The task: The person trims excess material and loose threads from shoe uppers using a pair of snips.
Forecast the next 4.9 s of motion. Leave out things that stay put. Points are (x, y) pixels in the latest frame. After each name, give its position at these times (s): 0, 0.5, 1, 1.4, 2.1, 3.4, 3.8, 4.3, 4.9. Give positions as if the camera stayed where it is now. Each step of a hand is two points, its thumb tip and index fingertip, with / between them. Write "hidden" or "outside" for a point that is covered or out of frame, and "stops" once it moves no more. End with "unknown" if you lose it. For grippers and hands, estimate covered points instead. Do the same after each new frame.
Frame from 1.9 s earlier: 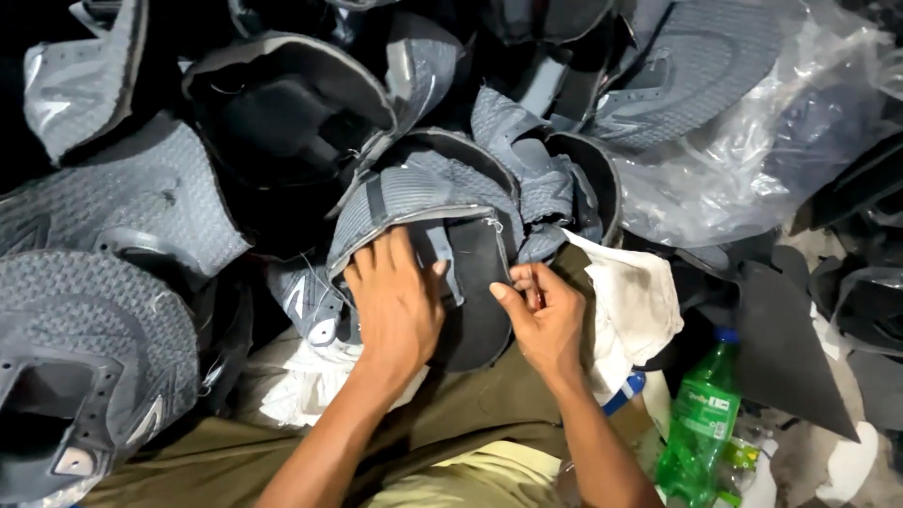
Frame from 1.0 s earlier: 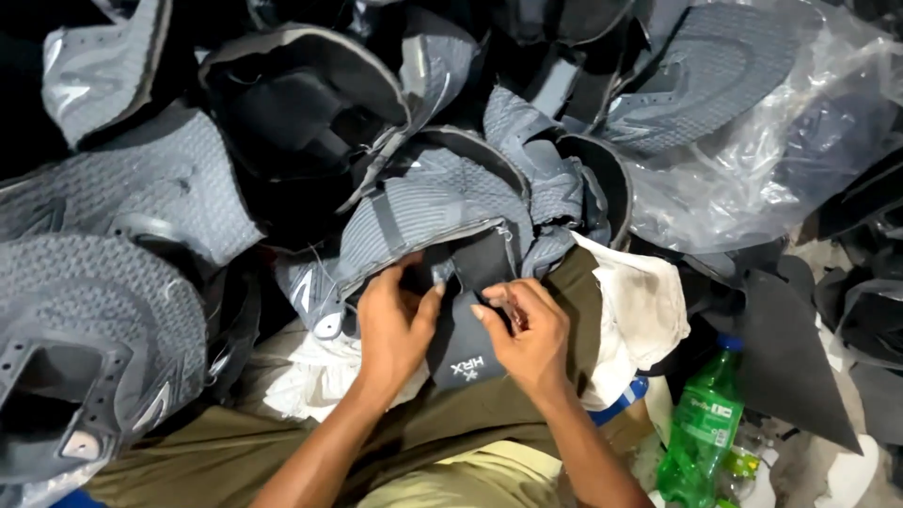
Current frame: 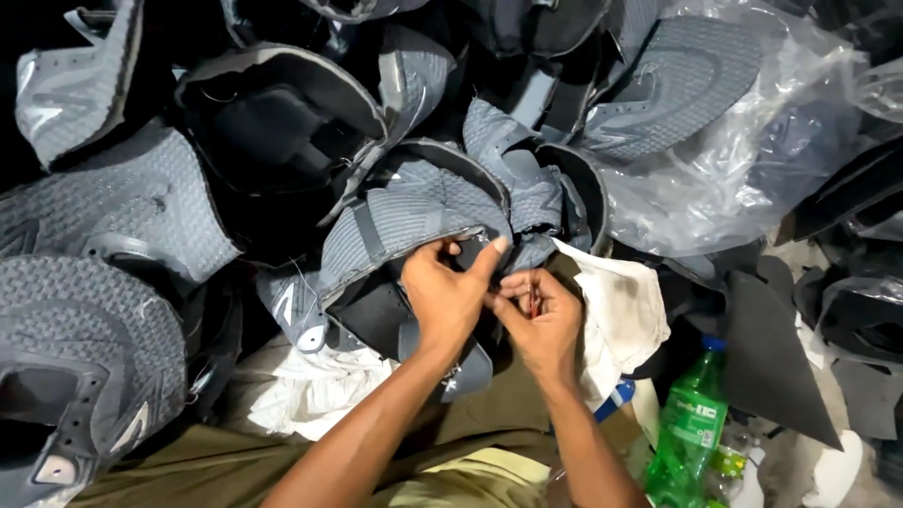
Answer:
grey knit shoe upper: (409, 279) (406, 283) (405, 286) (407, 284) (410, 287) (450, 273) (453, 281) (462, 282) (425, 267)
red-handled thread snips: (533, 301) (525, 301) (508, 288) (508, 272) (474, 332) (512, 334) (516, 334) (521, 332) (538, 370)
left hand: (498, 243)/(465, 245) (463, 269)/(460, 276) (465, 275)/(460, 277) (468, 279)/(461, 279) (404, 334)/(406, 334) (349, 227)/(354, 229) (300, 266)/(309, 269) (392, 308)/(420, 290) (401, 332)/(421, 293)
right hand: (492, 297)/(505, 288) (492, 303)/(505, 287) (493, 298)/(517, 271) (501, 283)/(517, 267) (453, 345)/(471, 322) (476, 341)/(488, 337) (479, 337)/(494, 339) (488, 338)/(498, 338) (498, 360)/(505, 338)

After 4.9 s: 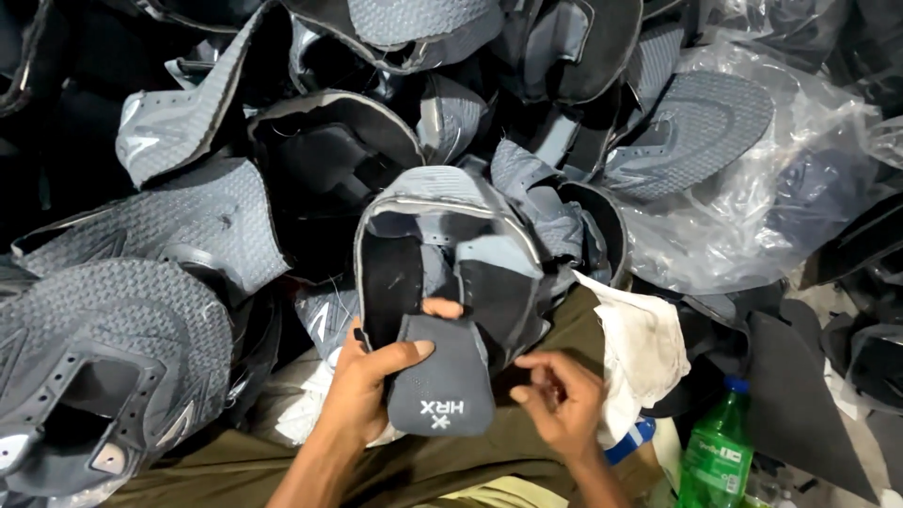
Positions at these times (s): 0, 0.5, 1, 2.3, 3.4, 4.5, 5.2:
grey knit shoe upper: (449, 289) (461, 299) (438, 305) (462, 291) (448, 279) (476, 276) (462, 292)
red-handled thread snips: (556, 395) (493, 337) (507, 324) (561, 340) (553, 312) (582, 333) (569, 317)
left hand: (425, 348)/(445, 314) (439, 373)/(435, 303) (420, 361)/(410, 303) (413, 321)/(375, 315) (416, 309)/(407, 306) (388, 321)/(403, 303) (452, 370)/(441, 311)
right hand: (517, 384)/(524, 363) (463, 325)/(466, 287) (478, 310)/(485, 305) (514, 339)/(540, 357) (511, 320)/(518, 322) (538, 334)/(564, 353) (526, 323)/(540, 329)

